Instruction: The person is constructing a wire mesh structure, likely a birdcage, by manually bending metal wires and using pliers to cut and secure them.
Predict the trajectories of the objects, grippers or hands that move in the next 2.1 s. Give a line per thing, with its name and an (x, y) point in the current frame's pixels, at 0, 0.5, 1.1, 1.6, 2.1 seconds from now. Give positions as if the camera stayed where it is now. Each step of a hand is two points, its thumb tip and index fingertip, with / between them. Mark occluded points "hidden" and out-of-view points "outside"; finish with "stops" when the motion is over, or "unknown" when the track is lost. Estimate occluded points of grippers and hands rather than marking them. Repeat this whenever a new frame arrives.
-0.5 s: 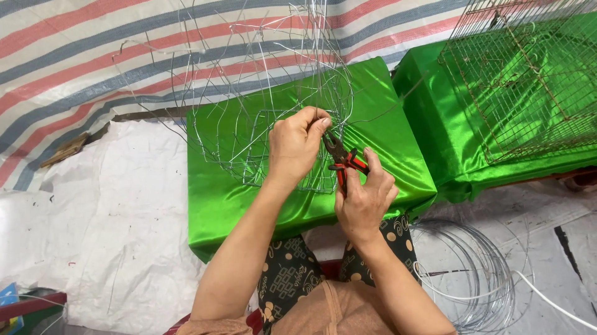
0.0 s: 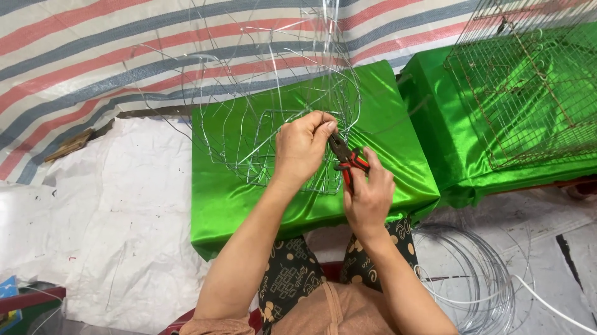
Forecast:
red and black pliers: (346, 160) (331, 176) (335, 167) stops
left hand: (331, 124)/(337, 128) (325, 119)/(333, 126) (328, 116)/(336, 124) (336, 114)/(349, 117) (334, 119)/(348, 122)
right hand: (350, 172)/(352, 173) (325, 217)/(321, 192) (333, 205)/(336, 198) (334, 208)/(330, 194) (345, 205)/(344, 193)

